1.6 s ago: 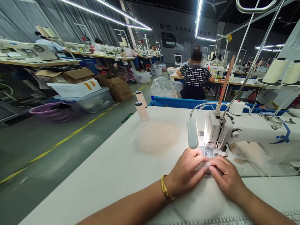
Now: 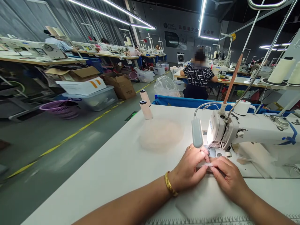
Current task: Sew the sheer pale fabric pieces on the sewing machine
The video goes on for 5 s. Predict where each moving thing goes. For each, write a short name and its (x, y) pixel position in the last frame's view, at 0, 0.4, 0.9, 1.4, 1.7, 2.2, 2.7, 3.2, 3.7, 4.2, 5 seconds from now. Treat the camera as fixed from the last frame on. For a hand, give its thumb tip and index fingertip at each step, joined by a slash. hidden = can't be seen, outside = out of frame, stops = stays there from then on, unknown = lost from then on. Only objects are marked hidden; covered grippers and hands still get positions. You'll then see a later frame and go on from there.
sheer pale fabric piece: (205, 189) (207, 187) (214, 194) (210, 183) (210, 182) (212, 180) (212, 177) (211, 164) (216, 158) (212, 163) (211, 163)
left hand: (205, 164)/(209, 165) (208, 163)/(209, 166) (215, 180)/(211, 187) (209, 165)/(208, 172) (210, 166)/(206, 172) (208, 168)/(209, 165) (209, 167)/(210, 163) (201, 165)/(211, 162) (208, 158)/(206, 162) (206, 166)/(206, 172) (205, 163)/(208, 167)
right hand: (214, 167)/(209, 172) (214, 166)/(211, 165) (218, 176)/(222, 182) (215, 161)/(216, 164) (216, 167)/(212, 170) (217, 162)/(209, 163) (217, 160)/(209, 157) (213, 179)/(213, 178) (221, 154)/(217, 157) (212, 183)/(214, 177) (213, 174)/(211, 171)

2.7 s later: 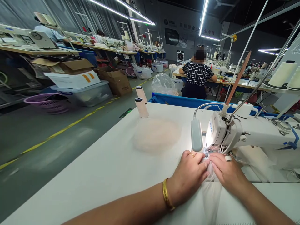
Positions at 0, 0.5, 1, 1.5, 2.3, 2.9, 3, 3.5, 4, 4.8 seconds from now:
sheer pale fabric piece: (210, 181) (209, 168) (214, 161) (210, 166) (209, 166) (208, 161) (208, 161) (205, 162) (206, 165) (204, 160)
left hand: (207, 170)/(208, 166) (199, 168)/(209, 165) (206, 161)/(204, 165) (204, 169)/(203, 176) (203, 166)/(205, 170) unknown
right hand: (215, 163)/(207, 160) (211, 183)/(211, 183) (220, 157)/(216, 160) (210, 188)/(212, 182) (211, 178)/(208, 175) (211, 170)/(207, 167) (212, 169)/(208, 166) (215, 173)/(206, 164) (217, 174)/(207, 174) (216, 166)/(206, 163)

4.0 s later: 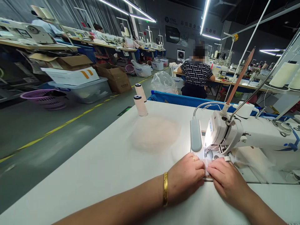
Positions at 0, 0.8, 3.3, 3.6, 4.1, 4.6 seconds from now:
sheer pale fabric piece: (205, 165) (203, 160) outside outside (91, 173) (110, 153)
left hand: (202, 179)/(201, 180) (201, 168)/(201, 172) outside outside/(55, 216) (110, 149)/(111, 149) (128, 130)/(128, 133)
right hand: (216, 175)/(206, 175) (215, 167)/(205, 163) (126, 128)/(127, 126) (138, 124)/(139, 129) (155, 120)/(161, 131) (169, 122)/(169, 121)

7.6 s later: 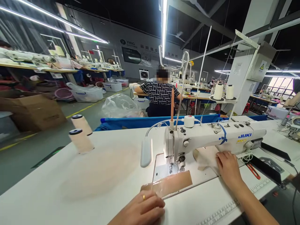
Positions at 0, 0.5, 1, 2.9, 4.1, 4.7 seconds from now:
sheer pale fabric piece: (212, 157) (157, 222) (152, 220) (160, 212) (168, 202) (166, 191)
right hand: (220, 156)/(215, 157) outside (172, 215)/(165, 217) (170, 184)/(172, 191) (177, 178)/(171, 181) (172, 199)/(171, 189)

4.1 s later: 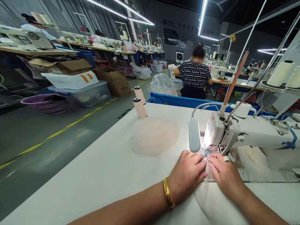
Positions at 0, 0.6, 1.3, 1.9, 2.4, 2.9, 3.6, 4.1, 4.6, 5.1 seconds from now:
sheer pale fabric piece: (208, 184) (207, 173) (213, 161) (214, 162) (210, 170) (210, 169) (206, 169) (207, 165) (207, 164) (207, 160)
left hand: (205, 172)/(206, 168) (203, 201)/(203, 177) (200, 165)/(201, 167) (208, 166)/(202, 171) (206, 179)/(206, 185) (202, 167)/(204, 172) (202, 173)/(202, 181) (200, 167)/(201, 174) unknown
right hand: (213, 163)/(206, 162) (209, 181)/(207, 170) (221, 160)/(217, 165) (222, 160)/(218, 168) (208, 191)/(218, 191) (206, 186)/(208, 175) (212, 178)/(212, 184) (212, 172)/(209, 176) (213, 170)/(211, 175) (213, 165)/(208, 164)

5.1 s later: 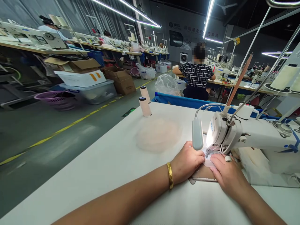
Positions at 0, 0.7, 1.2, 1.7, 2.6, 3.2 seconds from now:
sheer pale fabric piece: (208, 160) (205, 162) (207, 170) (207, 167) (207, 160) (207, 156)
left hand: (202, 159)/(203, 165) (206, 183)/(197, 174) (201, 179)/(201, 180) (201, 164)/(201, 169) (201, 169)/(203, 173) (202, 160)/(204, 160)
right hand: (214, 166)/(209, 165) (213, 174)/(204, 167) (215, 175)/(210, 180) (219, 170)/(211, 172) (217, 170)/(208, 169) (217, 163)/(208, 154)

